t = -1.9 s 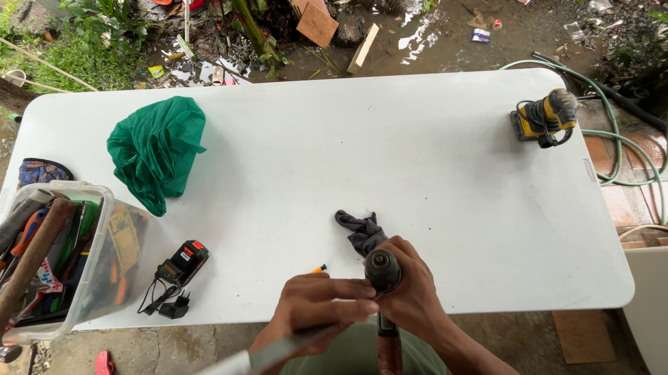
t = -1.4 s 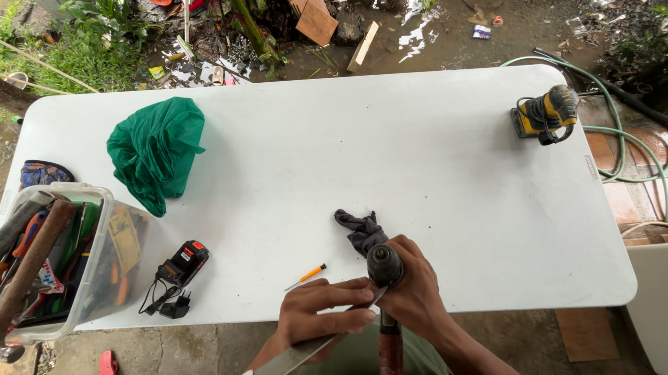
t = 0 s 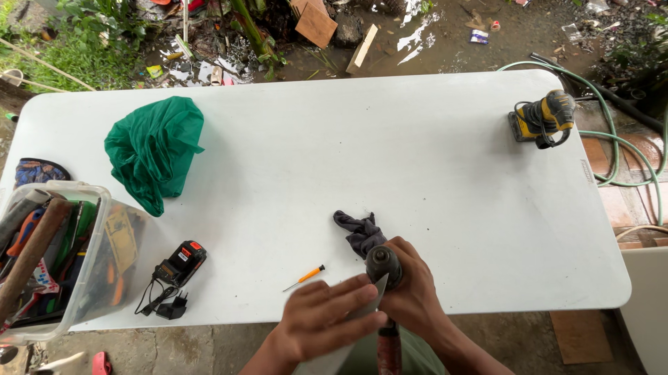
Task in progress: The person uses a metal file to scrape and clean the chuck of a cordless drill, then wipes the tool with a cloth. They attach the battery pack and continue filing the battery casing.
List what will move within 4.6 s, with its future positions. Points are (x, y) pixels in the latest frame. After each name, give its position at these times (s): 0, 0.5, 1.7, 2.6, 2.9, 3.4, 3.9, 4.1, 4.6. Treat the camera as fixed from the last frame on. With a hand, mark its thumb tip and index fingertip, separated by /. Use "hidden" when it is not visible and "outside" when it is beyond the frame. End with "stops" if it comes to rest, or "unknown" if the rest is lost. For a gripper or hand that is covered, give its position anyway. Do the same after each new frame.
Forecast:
orange and black cordless drill: (387, 307) (388, 308) (388, 310) (388, 310) (389, 305) (391, 302) (392, 296) (391, 295) (386, 293)
white-handled knife: (332, 349) (283, 352) (256, 314) (282, 352) (311, 343) (365, 271) (358, 253) (345, 258) (351, 261)
left hand: (365, 309)/(379, 312) (370, 322)/(374, 312) (355, 306)/(362, 300) (367, 323)/(371, 316) (342, 316)/(342, 306) (366, 285)/(351, 288) (359, 282)/(355, 285) (375, 291)/(361, 285) (368, 294)/(355, 288)
right hand: (369, 288)/(375, 271) (367, 292)/(374, 270) (363, 295)/(370, 269) (362, 297)/(370, 270) (367, 284)/(378, 269) (371, 289)/(391, 262) stops

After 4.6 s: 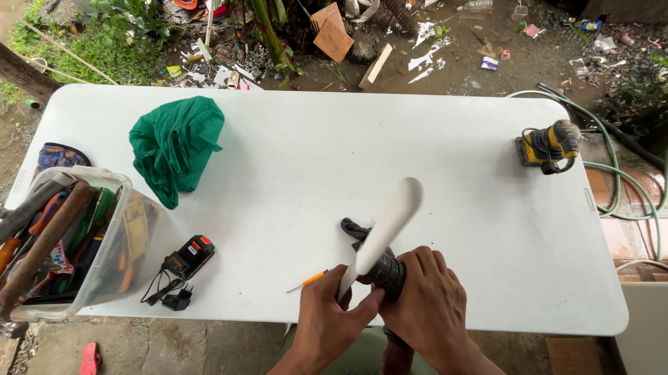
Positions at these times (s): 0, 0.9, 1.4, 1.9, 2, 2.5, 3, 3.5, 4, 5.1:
orange and black cordless drill: (391, 297) (312, 296) (287, 284) (279, 297) (294, 315) (311, 340) (326, 349) (336, 346) (326, 346) (313, 341)
white-handled knife: (360, 262) (222, 254) (232, 246) (210, 293) (254, 304) (244, 326) (204, 331) (194, 324) (196, 322) (208, 327)
left hand: (374, 296)/(362, 289) (226, 276)/(209, 275) (233, 245)/(240, 253) (223, 298)/(226, 291) (244, 320)/(251, 307) (239, 337)/(245, 311) (225, 323)/(234, 302) (238, 306)/(234, 293) (228, 312)/(229, 297) (234, 317)/(229, 306)
right hand: (379, 288)/(398, 268) (310, 315)/(323, 279) (283, 301)/(305, 265) (303, 241)/(273, 259) (296, 243)/(268, 275) (324, 266)/(292, 282) (320, 284)/(324, 267) (333, 284)/(329, 279) (323, 274)/(311, 277) (316, 260)/(287, 276)

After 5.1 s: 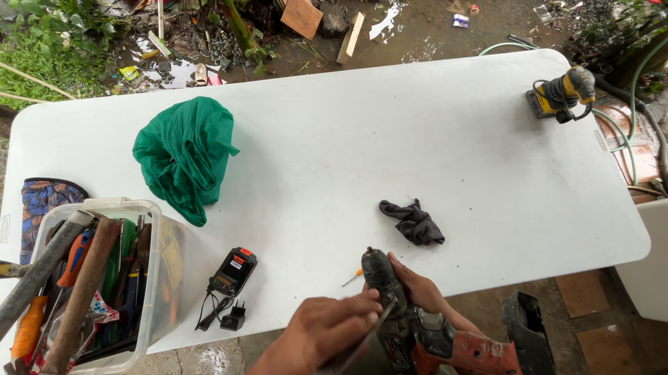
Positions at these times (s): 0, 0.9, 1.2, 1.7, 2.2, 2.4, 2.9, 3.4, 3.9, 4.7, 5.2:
orange and black cordless drill: (420, 333) (417, 333) (417, 334) (416, 334) (412, 334) (410, 334) (401, 333) (398, 334) (399, 331) (411, 338) (414, 337)
left hand: (376, 332)/(370, 323) (370, 336)/(366, 317) (368, 337)/(365, 320) (369, 342)/(359, 331) (371, 338)/(362, 332) (372, 336)/(361, 330) (373, 334)/(358, 334) (374, 330)/(354, 340) (372, 332)/(357, 340) (369, 334)/(362, 326) (370, 335)/(365, 328)
right hand: (396, 253)/(369, 275) (399, 256)/(373, 275) (403, 257)/(374, 273) (402, 261)/(374, 272) (405, 262)/(385, 258) (403, 263)/(381, 263) (403, 264)/(374, 291) (400, 263)/(369, 295) (401, 264)/(371, 294) (389, 285)/(384, 261) (396, 263)/(376, 279)

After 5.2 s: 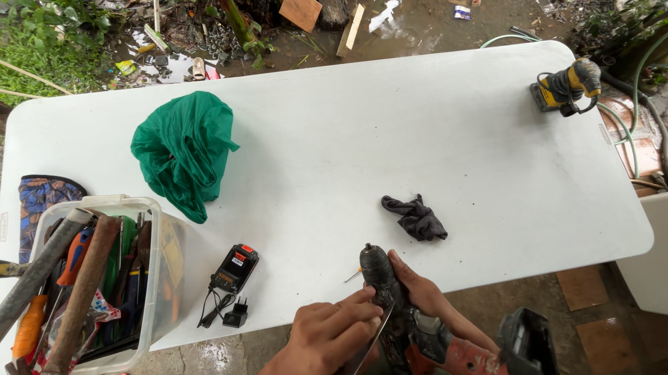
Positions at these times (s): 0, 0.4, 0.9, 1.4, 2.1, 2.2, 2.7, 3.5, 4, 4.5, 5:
left hand: (375, 333)/(370, 326) (373, 331)/(367, 329) (383, 332)/(366, 336) (375, 330)/(362, 333) (377, 338)/(360, 342) (375, 341)/(366, 344) (376, 338)/(367, 341) stops

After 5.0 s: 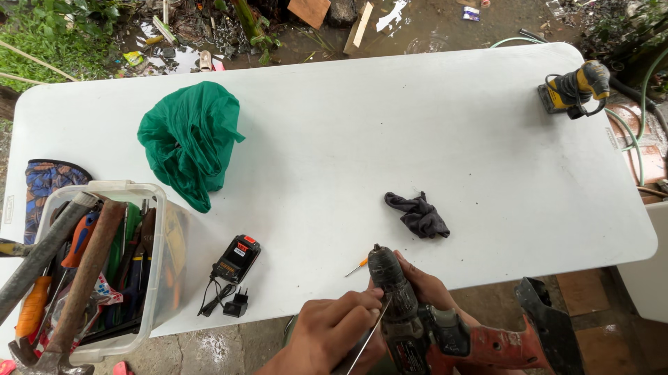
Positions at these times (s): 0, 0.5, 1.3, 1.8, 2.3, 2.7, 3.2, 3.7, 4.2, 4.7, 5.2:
white-handled knife: (365, 343) (373, 346) (372, 345) (368, 341) (374, 342) (369, 342) (374, 346) (377, 346) (384, 350) (377, 345) (388, 349)
left hand: (379, 335)/(366, 329) (384, 331)/(366, 334) (384, 335)/(368, 335) (379, 327)/(369, 324) (383, 329)/(367, 334) (381, 328)/(374, 321) (383, 333)/(368, 335) (384, 333)/(369, 338) (391, 333)/(383, 334) (391, 333)/(376, 332) (394, 339)/(378, 339)
right hand: (400, 253)/(376, 277) (402, 255)/(378, 273) (400, 256)/(380, 275) (401, 256)/(377, 273) (402, 257)/(377, 273) (401, 256)/(377, 277) (407, 263)/(385, 273) stops

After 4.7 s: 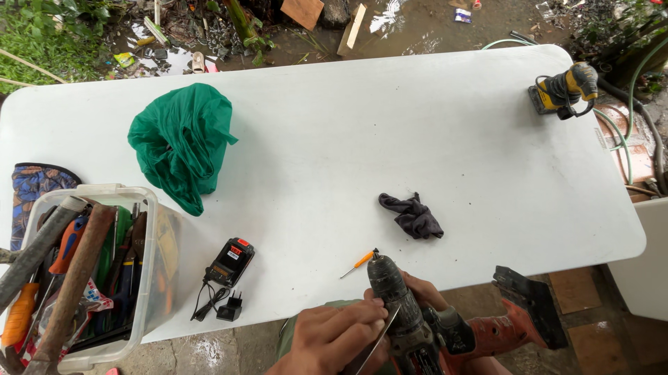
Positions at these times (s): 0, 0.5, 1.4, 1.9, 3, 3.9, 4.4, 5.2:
orange and black cordless drill: (434, 333) (437, 331) (453, 261) (514, 238) (453, 248) (476, 217) (503, 226) (501, 244)
white-handled knife: (373, 348) (383, 352) (321, 294) (421, 284) (351, 267) (381, 264) (439, 259) (451, 279)
left hand: (386, 336)/(371, 335) (390, 341)/(374, 342) (396, 259)/(386, 252) (469, 242)/(461, 235) (399, 229)/(403, 230) (431, 221)/(427, 217) (465, 230)/(465, 229) (488, 234)/(484, 240)
right hand: (404, 269)/(382, 282) (402, 269)/(382, 284) (428, 214)/(393, 227) (509, 230)/(457, 206) (460, 220)/(442, 214) (462, 236)/(446, 207) (505, 216)/(503, 196) (489, 237)/(498, 206)

